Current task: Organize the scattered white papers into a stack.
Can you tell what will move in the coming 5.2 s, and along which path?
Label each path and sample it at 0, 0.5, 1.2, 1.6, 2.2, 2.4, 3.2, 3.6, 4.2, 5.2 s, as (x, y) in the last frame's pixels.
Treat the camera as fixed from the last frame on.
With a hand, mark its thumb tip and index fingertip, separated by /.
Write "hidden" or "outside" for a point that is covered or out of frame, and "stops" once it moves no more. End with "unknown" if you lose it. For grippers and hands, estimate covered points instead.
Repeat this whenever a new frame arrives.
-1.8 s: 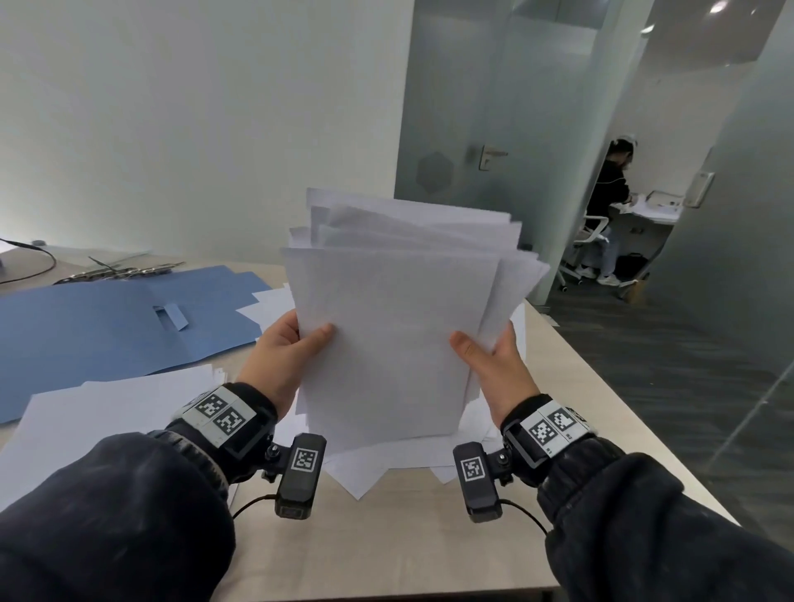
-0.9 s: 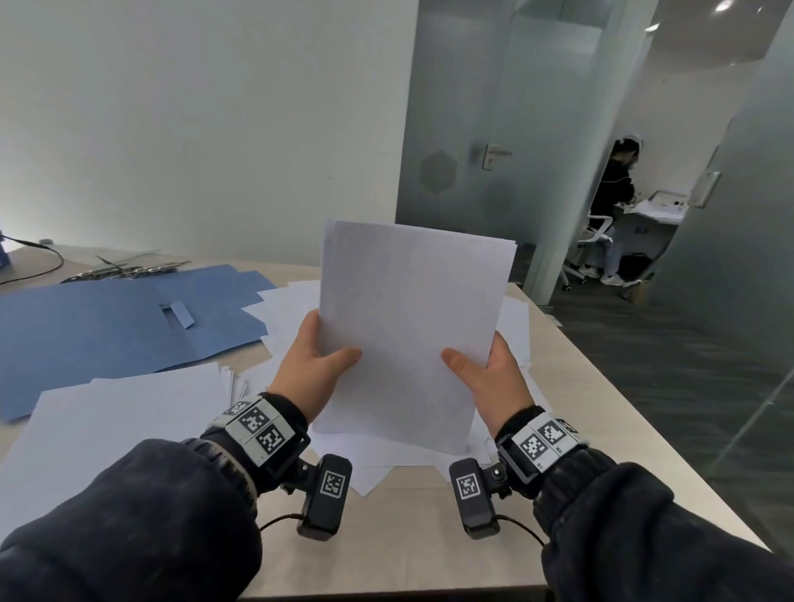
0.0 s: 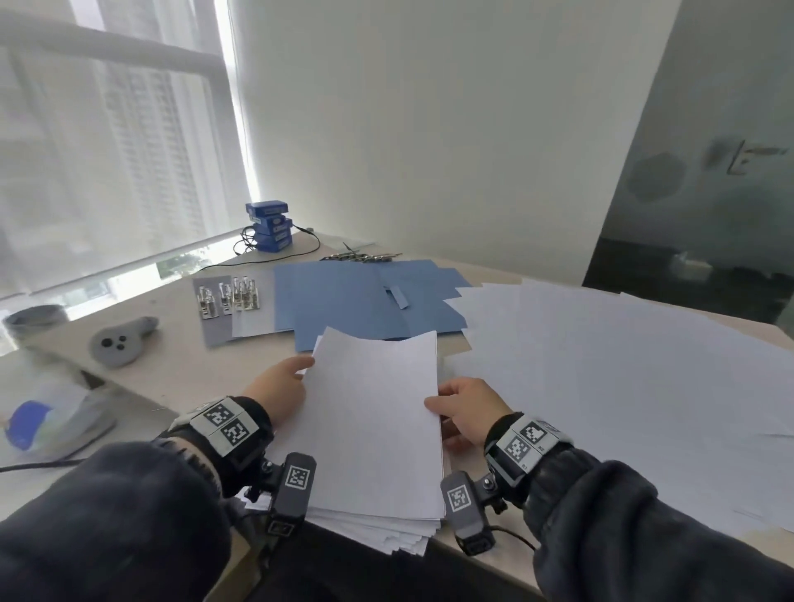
bundle of white paper sheets: (370, 425) (415, 366) stops
bundle of white paper sheets: (645, 416) (645, 416) (662, 428) (659, 429) (661, 431) (664, 428) (664, 434) (657, 458) (669, 472) (693, 476)
left hand: (291, 393)/(314, 362) (437, 385)/(453, 369) (574, 433)/(564, 404) (555, 390)/(522, 359) (546, 358)/(519, 358) (541, 334)/(536, 343) (554, 404)/(542, 394) (564, 412)/(555, 406) (584, 410)/(572, 404) (577, 423)/(570, 401)
right hand: (429, 403)/(429, 406) (514, 396)/(507, 406) (774, 478)/(779, 465) outside (748, 471)/(789, 464) (749, 471)/(790, 464) (711, 472)/(748, 444) (760, 443)/outside (756, 463)/outside outside

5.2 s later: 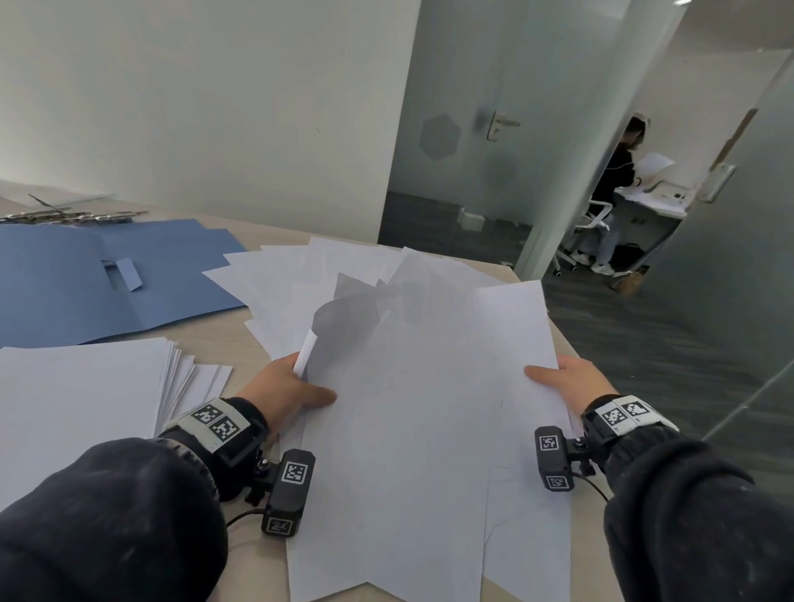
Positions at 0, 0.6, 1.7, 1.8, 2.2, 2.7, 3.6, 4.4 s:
bundle of white paper sheets: (428, 434) (422, 445) (401, 443) (403, 438) (398, 424) (391, 454) (394, 443) (395, 456)
left hand: (335, 403)/(334, 377) (328, 380)/(327, 363) (332, 377)/(314, 345) (329, 377)/(291, 330) (346, 383)/(290, 329) (335, 405)/(319, 357) (331, 396)/(305, 359) (349, 404)/(339, 396)
right hand: (527, 369)/(529, 372) (522, 398)/(519, 396) (480, 417)/(481, 409) (488, 413)/(486, 404) (488, 408)/(483, 400) (482, 394)/(474, 406) (487, 398)/(480, 389) (470, 390)/(467, 382)

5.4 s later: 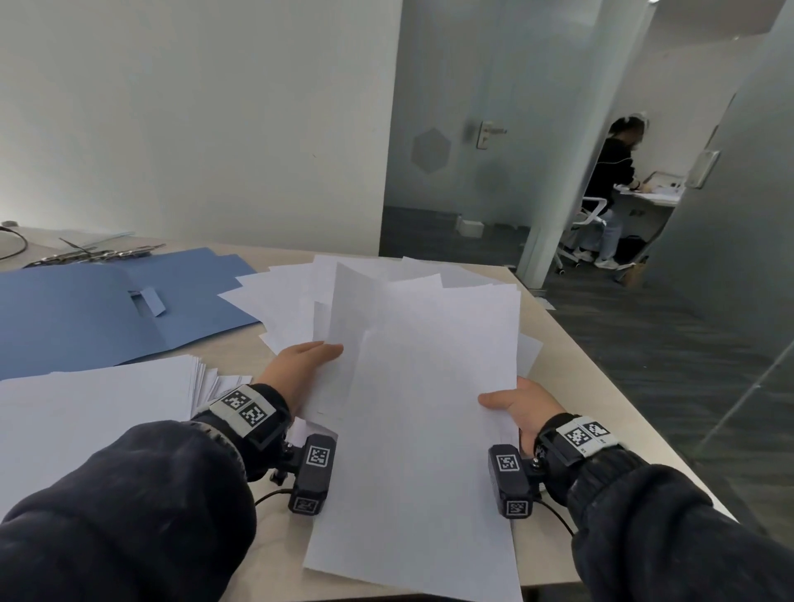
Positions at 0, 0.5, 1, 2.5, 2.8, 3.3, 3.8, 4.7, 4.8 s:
bundle of white paper sheets: (419, 428) (414, 436) (402, 428) (422, 431) (422, 429) (417, 430) (415, 424) (431, 441) (429, 443)
left hand: (340, 346)/(341, 348) (327, 338)/(326, 331) (334, 359)/(323, 359) (347, 374)/(339, 380) (369, 374)/(349, 397) (332, 391)/(333, 379) (332, 389)/(339, 368) (341, 389)/(340, 383) (345, 390)/(344, 384)
right hand: (476, 404)/(474, 390) (465, 412)/(463, 408) (469, 394)/(473, 398) (481, 403)/(477, 391) (475, 395)/(472, 386) (492, 390)/(491, 398) (483, 380)/(492, 392) (511, 326)/(524, 341) (525, 319)/(535, 333)

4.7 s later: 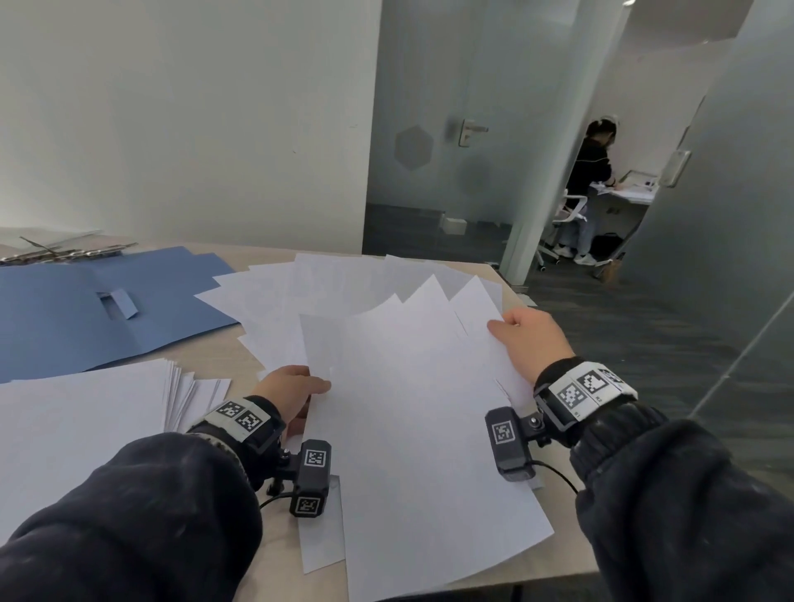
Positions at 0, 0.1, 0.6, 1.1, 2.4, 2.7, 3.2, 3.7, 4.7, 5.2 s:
bundle of white paper sheets: (416, 441) (414, 443) (405, 459) (413, 450) (418, 213) (408, 319) (403, 328) (418, 342) outside (64, 417)
left hand: (325, 391)/(324, 384) (329, 391)/(328, 385) (326, 379)/(325, 390) (349, 405)/(345, 400) (371, 251)/(358, 232) (366, 312)/(358, 299) (365, 324)/(337, 303) (358, 339)/(352, 321) outside (143, 400)/(153, 392)
right hand: (494, 324)/(508, 339) (508, 317)/(517, 331) (440, 346)/(436, 348) (411, 463)/(421, 457) (486, 259)/(485, 240) (459, 318)/(461, 302) (444, 338)/(452, 318) (455, 347)/(456, 334) (143, 443)/(146, 432) (296, 411)/(288, 412)

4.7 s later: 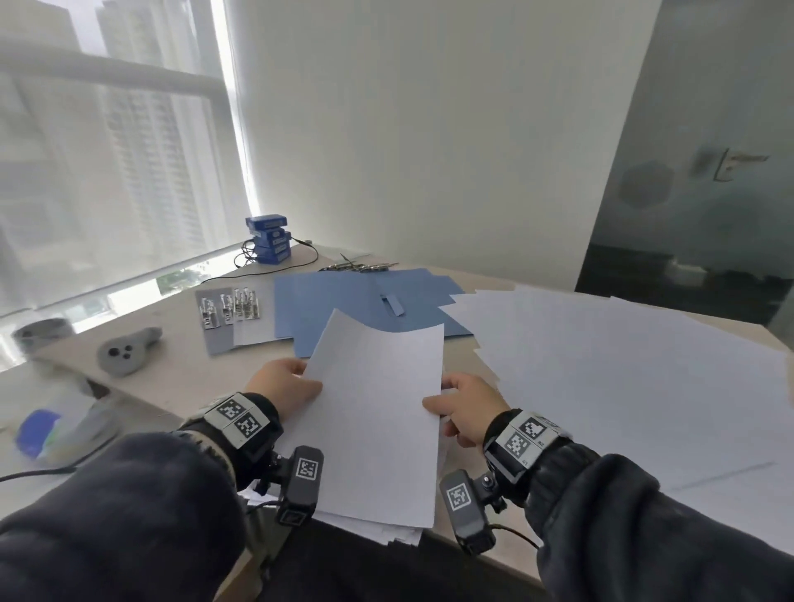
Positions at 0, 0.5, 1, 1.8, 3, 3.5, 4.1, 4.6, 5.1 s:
bundle of white paper sheets: (370, 420) (399, 364) stops
bundle of white paper sheets: (658, 428) (658, 428) (640, 452) (644, 460) (658, 447) (641, 459) (643, 447) (648, 462) (647, 457)
left hand: (313, 385)/(319, 376) (438, 370)/(443, 366) (540, 388)/(518, 367) (538, 401)/(536, 401) (549, 424)/(560, 405) (537, 421)/(547, 403) (538, 422)/(537, 396) (539, 426)/(549, 407) (544, 429)/(552, 410)
right hand: (431, 401)/(430, 395) (542, 415)/(533, 414) (738, 483)/(735, 482) (721, 479)/(732, 492) outside (783, 497)/(782, 493) outside outside (757, 494)/(747, 497)

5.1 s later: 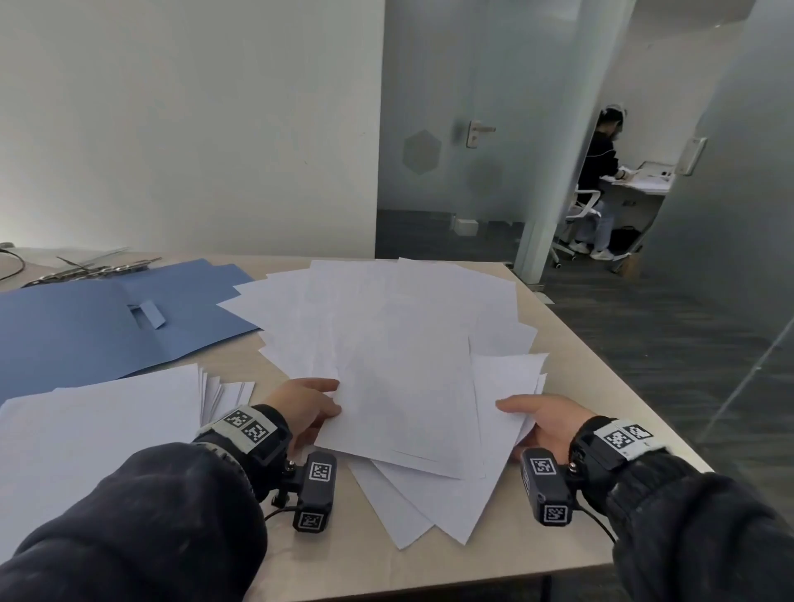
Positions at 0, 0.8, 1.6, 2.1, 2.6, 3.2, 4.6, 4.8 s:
bundle of white paper sheets: (419, 412) (431, 418) (429, 405) (424, 440) (426, 391) (429, 348) (430, 347) (356, 361)
left hand: (335, 415)/(343, 391) (335, 363)/(333, 365) (338, 371)/(331, 369) (354, 397)/(349, 404) (373, 377)/(367, 359) (388, 341)/(382, 318) (355, 347)/(369, 335) (276, 344)/(286, 323)
right hand: (498, 410)/(494, 413) (500, 422)/(500, 417) (508, 399)/(504, 392) (479, 393)/(482, 397) (486, 381)/(479, 367) (477, 312)/(482, 292) (474, 335)/(469, 333) (428, 344)/(418, 339)

